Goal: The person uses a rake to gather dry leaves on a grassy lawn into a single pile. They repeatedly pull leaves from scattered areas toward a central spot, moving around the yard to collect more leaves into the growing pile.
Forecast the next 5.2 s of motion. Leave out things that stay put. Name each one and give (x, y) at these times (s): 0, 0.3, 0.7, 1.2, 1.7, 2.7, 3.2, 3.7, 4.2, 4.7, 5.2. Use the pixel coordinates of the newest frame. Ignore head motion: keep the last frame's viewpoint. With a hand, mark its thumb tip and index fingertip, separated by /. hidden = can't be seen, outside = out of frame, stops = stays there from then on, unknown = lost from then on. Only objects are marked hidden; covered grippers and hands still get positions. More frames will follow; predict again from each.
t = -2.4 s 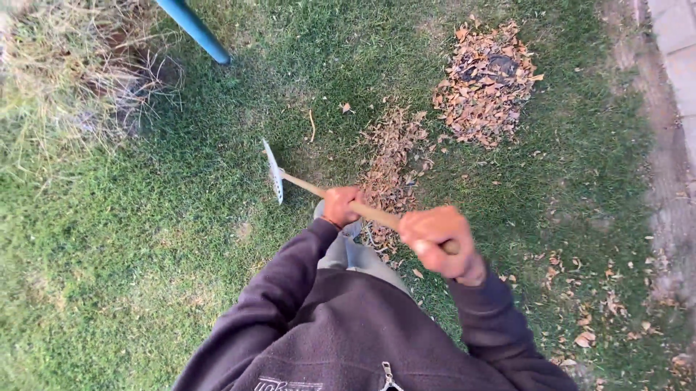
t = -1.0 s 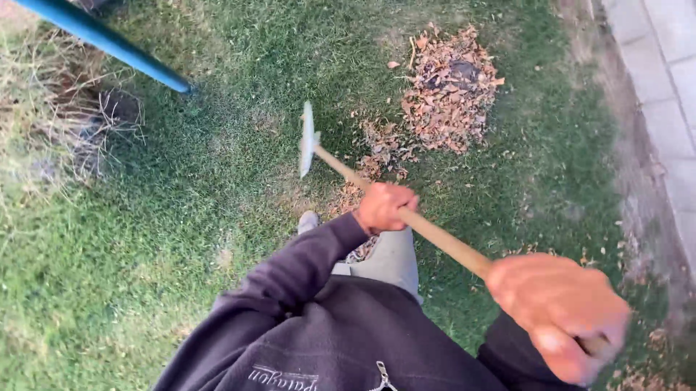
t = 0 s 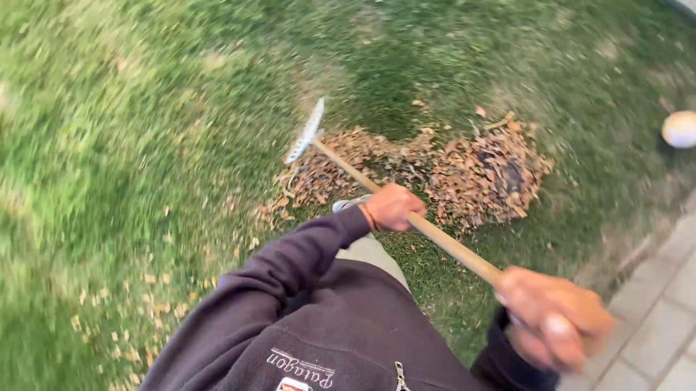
rake with wooden handle and white head: (372, 187) (326, 222) (419, 261) (323, 284) (382, 338) (559, 341) (501, 289) (531, 303) (496, 237) (447, 230) (577, 206)
left hand: (412, 220)/(411, 218) (371, 230)/(364, 229) (468, 271)/(463, 268) (360, 272)/(358, 272) (439, 312)/(428, 313) (568, 323)/(551, 332) (514, 267)/(503, 279) (558, 297)/(537, 299) (509, 234)/(497, 243) (444, 230)/(431, 238) (563, 218)/(542, 227)
right hand: (553, 328)/(518, 308) (425, 310)/(420, 316) outside (426, 366)/(426, 367) outside outside outside outside (634, 381)/outside (608, 330)/(624, 369) outside

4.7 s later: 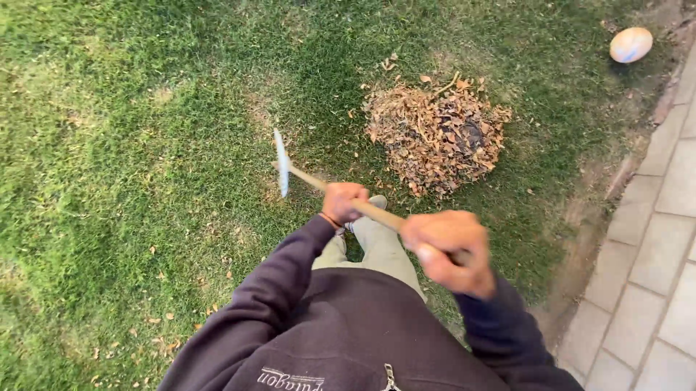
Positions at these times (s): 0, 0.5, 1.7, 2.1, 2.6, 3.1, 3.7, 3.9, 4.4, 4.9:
rake with wooden handle and white head: (332, 191) (436, 139) (319, 109) (447, 90) (454, 45) outside outside (541, 13) (518, 51) outside
left hand: (364, 197)/(356, 208) (464, 157)/(450, 171) (355, 143)/(345, 151) (463, 136)/(451, 144) (453, 112)/(443, 113) (490, 80)/(471, 83) (474, 75)/(453, 73) (487, 104)/(470, 99) (468, 110)/(460, 96) (520, 55)/(515, 37)
right hand: (402, 234)/(435, 267) (570, 199)/(599, 237) (384, 137)/(394, 147) (543, 118)/(565, 140) (600, 88)/(585, 90) outside outside outside/(650, 39) (604, 62)/(568, 76) outside

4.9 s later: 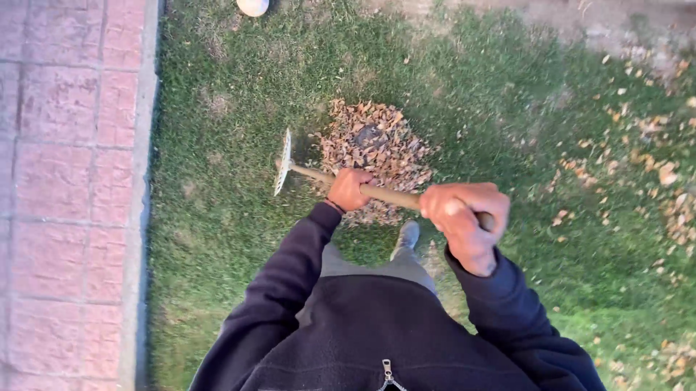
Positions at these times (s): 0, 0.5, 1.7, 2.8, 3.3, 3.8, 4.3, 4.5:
rake with wooden handle and white head: (337, 181) (290, 149) outside outside outside outside outside outside
left hand: (378, 184)/(361, 190) (351, 188)/(344, 188) (327, 19)/(313, 26) outside outside outside outside outside/(589, 1)
right hand: (442, 200)/(455, 233) (343, 220)/(353, 257) outside outside outside outside outside outside

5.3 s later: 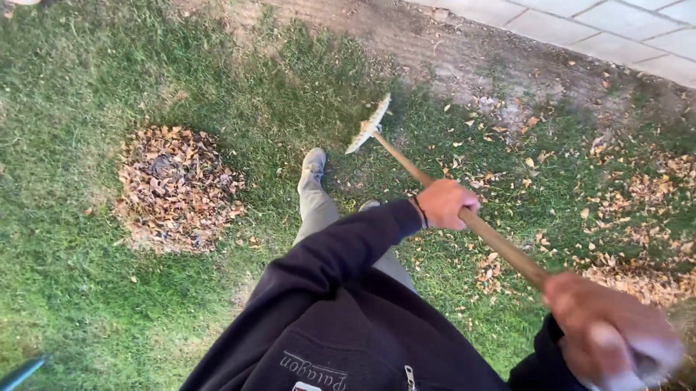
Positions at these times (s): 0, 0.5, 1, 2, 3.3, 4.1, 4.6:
rake with wooden handle and white head: (428, 182) (380, 177) (432, 243) (368, 280) (540, 365) (577, 367) (488, 294)
left hand: (461, 217)/(463, 215) (401, 198)/(401, 193) (475, 259)/(474, 254) (400, 276)/(399, 266) (531, 344)/(527, 341) (563, 337)/(548, 343) (479, 282)/(473, 277)
right hand: (591, 325)/(582, 350) (485, 269)/(487, 280) outside outside outside outside outside

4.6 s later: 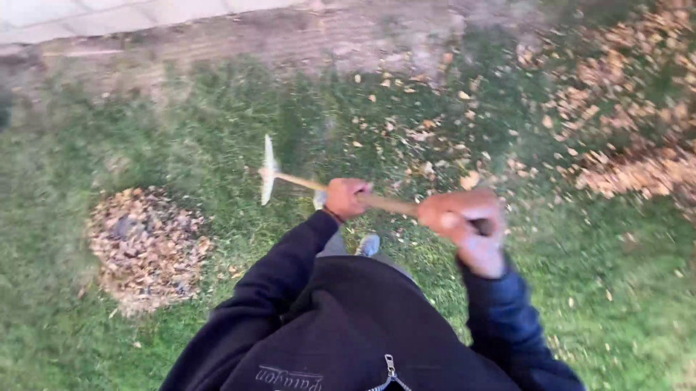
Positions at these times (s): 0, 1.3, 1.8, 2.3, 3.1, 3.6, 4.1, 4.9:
rake with wooden handle and white head: (332, 190) (460, 93) (412, 94) (530, 27) outside outside outside outside
left hand: (371, 200)/(364, 198) (477, 113)/(467, 128) (423, 121)/(415, 129) (547, 75)/(533, 84) outside/(489, 11) (424, 34)/(419, 35) (564, 0)/outside outside
right hand: (433, 224)/(436, 232) (556, 66)/(569, 100) (532, 54)/(529, 72) outside outside outside outside outside

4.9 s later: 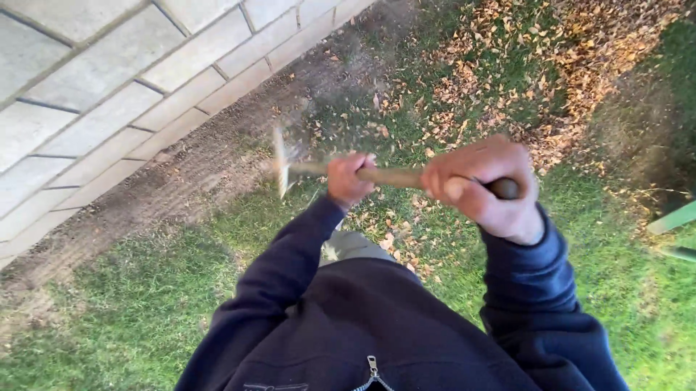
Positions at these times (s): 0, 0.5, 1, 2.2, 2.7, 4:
rake with wooden handle and white head: (335, 171) (339, 218) (273, 303) (325, 196) (395, 93) (378, 63)
left hand: (370, 159)/(364, 173) (373, 202)/(369, 211) (315, 275)/(310, 279) (350, 182)/(349, 182) (434, 109)/(430, 108) (397, 85)/(390, 87)
right hand: (441, 191)/(460, 215) (393, 277)/(418, 296) (342, 343)/(351, 343) (427, 193)/(431, 201) (529, 64)/(528, 86) (481, 37)/(486, 53)

